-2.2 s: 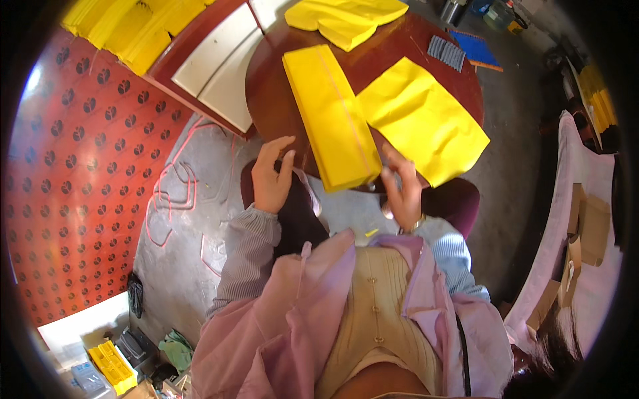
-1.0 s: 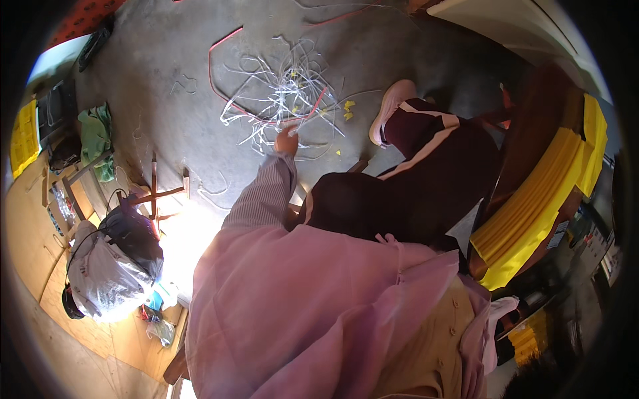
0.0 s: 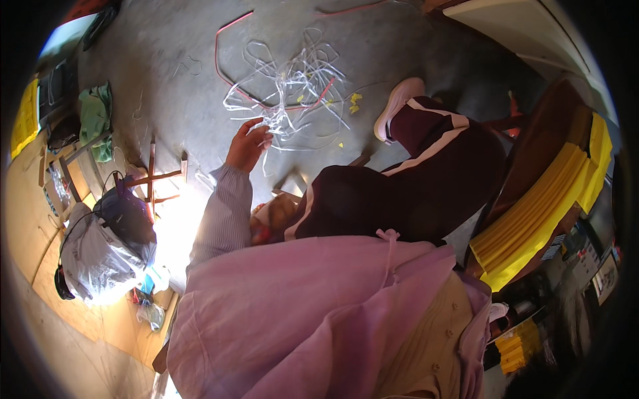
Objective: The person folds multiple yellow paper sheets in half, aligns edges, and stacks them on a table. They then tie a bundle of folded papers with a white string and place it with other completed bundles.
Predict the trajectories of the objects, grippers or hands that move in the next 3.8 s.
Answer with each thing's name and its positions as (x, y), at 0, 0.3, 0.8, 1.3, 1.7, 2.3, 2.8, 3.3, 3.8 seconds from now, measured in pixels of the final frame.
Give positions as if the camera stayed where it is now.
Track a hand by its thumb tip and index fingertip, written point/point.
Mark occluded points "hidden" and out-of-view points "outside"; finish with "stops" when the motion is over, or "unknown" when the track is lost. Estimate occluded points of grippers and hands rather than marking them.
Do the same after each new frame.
white string: hidden hidden hidden hidden (319, 122) (405, 176) (431, 250) (466, 232) (464, 235)
tangle of white strings: (287, 95) (287, 92) (291, 88) (295, 98) (263, 107) (289, 93) (361, 173) stops
left hand: (259, 129)/(260, 120) (256, 126)/(254, 118) (291, 113)/(288, 108) (285, 102)/(291, 93) (309, 119)/(307, 101) (244, 73)/(242, 66) (432, 224)/(436, 232) (493, 216)/(468, 207) (491, 223)/(478, 205)
right hand: (449, 247)/(450, 245) (453, 256)/(453, 253) (457, 265)/(458, 260) (404, 189)/(401, 166) (322, 134)/(325, 124) (473, 236)/(482, 211) (434, 274)/(434, 268) (464, 247)/(469, 249) (464, 247)/(480, 243)

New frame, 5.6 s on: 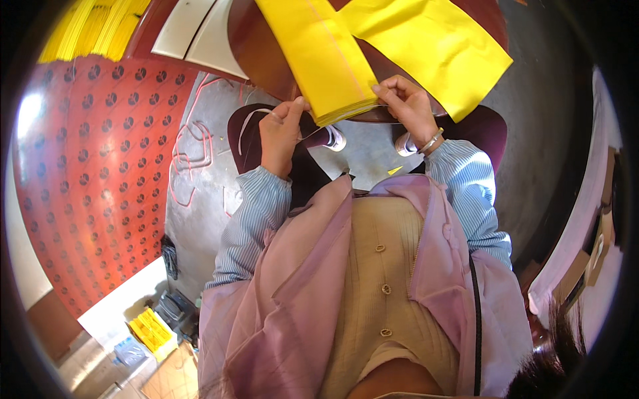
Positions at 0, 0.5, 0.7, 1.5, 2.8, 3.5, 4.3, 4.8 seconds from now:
white string: (312, 134) (355, 116) (359, 117) (356, 119) (274, 114) (368, 68) (269, 45) (269, 45)
left hand: (302, 100)/(310, 109) (311, 94)/(322, 107) (322, 94)/(326, 108) (301, 93)/(307, 107) (316, 113)/(326, 124) (278, 95)/(298, 102) (248, 19)/(236, 20) (282, 16)/(275, 23)
right hand: (374, 91)/(376, 92) (384, 86)/(387, 90) (383, 86)/(388, 89) (387, 90)/(389, 93) (384, 117)/(389, 116) (370, 71)/(374, 68) outside outside

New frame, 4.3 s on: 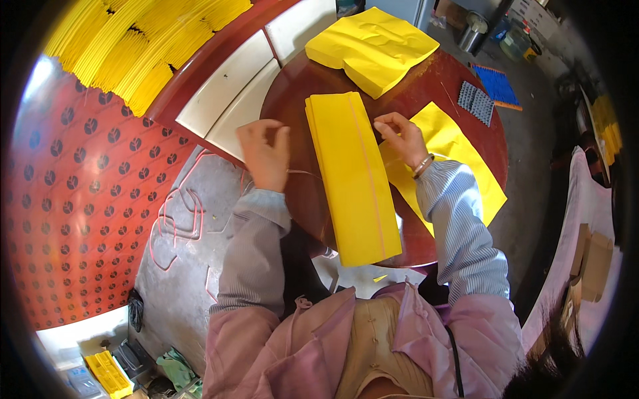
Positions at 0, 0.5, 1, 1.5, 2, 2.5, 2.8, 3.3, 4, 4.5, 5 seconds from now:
stack of folded yellow paper: (351, 175) (350, 178) (349, 180) (348, 180) (349, 182) (348, 183) (348, 183) (345, 184) (342, 175) (331, 169) (343, 173)
left hand: (290, 129)/(276, 126) (320, 134)/(310, 137) (311, 122)/(302, 117) (310, 120)/(304, 119) (314, 115)/(301, 108) (314, 115)/(304, 110) (317, 116)/(303, 104) (309, 115)/(296, 104) (355, 166)/(361, 137) (291, 118)/(293, 104) (291, 193)/(286, 187)
right hand: (375, 126)/(378, 121) (360, 126)/(366, 124) (367, 145)/(375, 142) (357, 128)/(360, 131) (360, 121)/(360, 115) (359, 121)/(359, 115) (353, 115)/(360, 111) (353, 111)/(359, 112) (330, 260)/(325, 220) (319, 255)/(315, 219) (332, 252)/(325, 220)

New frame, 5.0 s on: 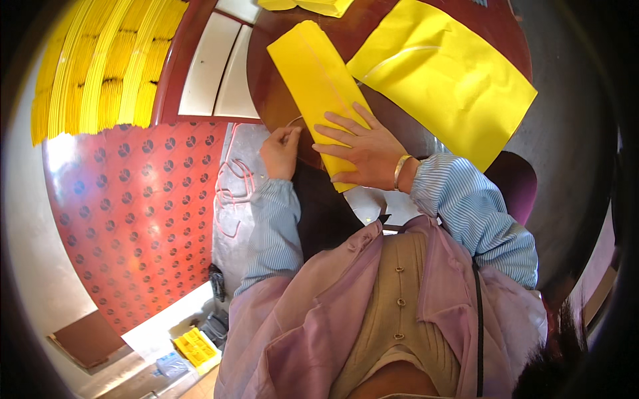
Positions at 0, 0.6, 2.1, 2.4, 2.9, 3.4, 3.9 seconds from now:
white string: (296, 120) (287, 99) (363, 82) (363, 86) (306, 91) (303, 96) (322, 84)
left hand: (297, 133)/(292, 130) (305, 97)/(308, 99) (321, 86)/(335, 83) (314, 88)/(328, 83) (323, 86)/(335, 86) (329, 84)/(340, 83) (328, 92)/(337, 103)
right hand: (335, 180)/(319, 149) (344, 173)/(325, 145) (394, 77)/(393, 71) (398, 78)/(404, 77) (319, 89)/(317, 88) (305, 85)/(300, 87) (342, 70)/(340, 67)

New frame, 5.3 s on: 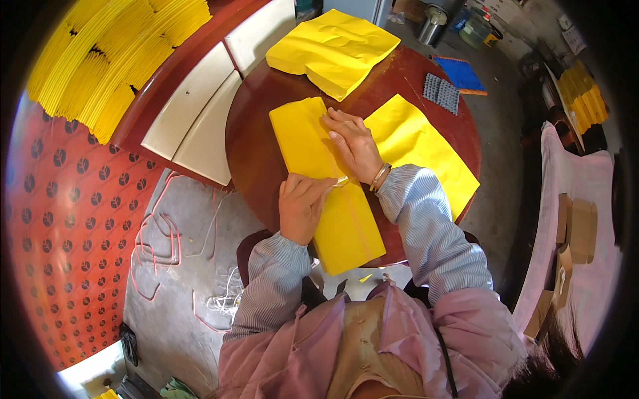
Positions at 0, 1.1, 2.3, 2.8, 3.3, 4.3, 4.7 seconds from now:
white string: (340, 181) (328, 180) (323, 169) (329, 170) (333, 175) (337, 167) (333, 162)
left hand: (328, 191)/(332, 181) (319, 182)/(325, 178) (320, 175)/(314, 167) (322, 178)/(320, 171) (320, 184)/(316, 180) (325, 166)/(319, 167) (333, 163)/(333, 164)
right hand: (330, 136)/(324, 118) (335, 180)/(332, 173) (329, 165)/(321, 163) (331, 166)/(333, 159) (348, 164)/(348, 157) (354, 166)/(356, 160) (350, 168)/(341, 163)

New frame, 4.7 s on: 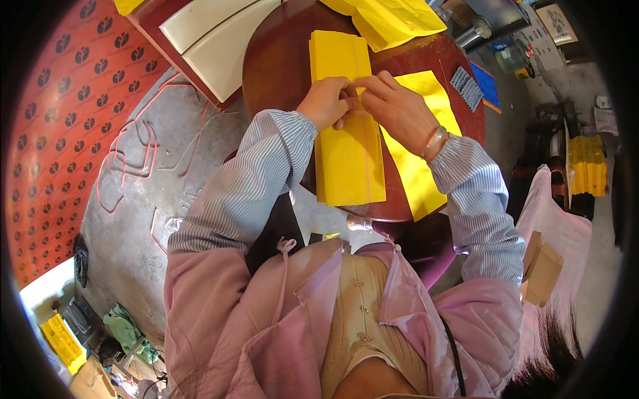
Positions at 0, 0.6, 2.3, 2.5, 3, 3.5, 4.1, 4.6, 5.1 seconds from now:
stack of folded yellow paper: (346, 116) (346, 116) (346, 116) (346, 116) (346, 116) (339, 120) (340, 115) (348, 131) (401, 105)
white string: (357, 98) (357, 103) (339, 103) (339, 103) (348, 111) (348, 111) (349, 107) (359, 131) (409, 152)
left hand: (354, 101)/(352, 102) (353, 102)/(351, 106) (330, 100)/(330, 96) (330, 101)/(330, 97) (314, 78)/(318, 69) (342, 62)/(342, 38) (318, 103)/(301, 98) (342, 121)/(335, 105) (386, 126)/(388, 68)
right hand: (372, 110)/(365, 101) (360, 100)/(365, 92) (337, 99)/(333, 95) (338, 100)/(336, 97) (355, 137)/(350, 117) (318, 221)/(309, 181) (366, 122)/(368, 111) (377, 122)/(364, 113) (414, 129)/(434, 93)

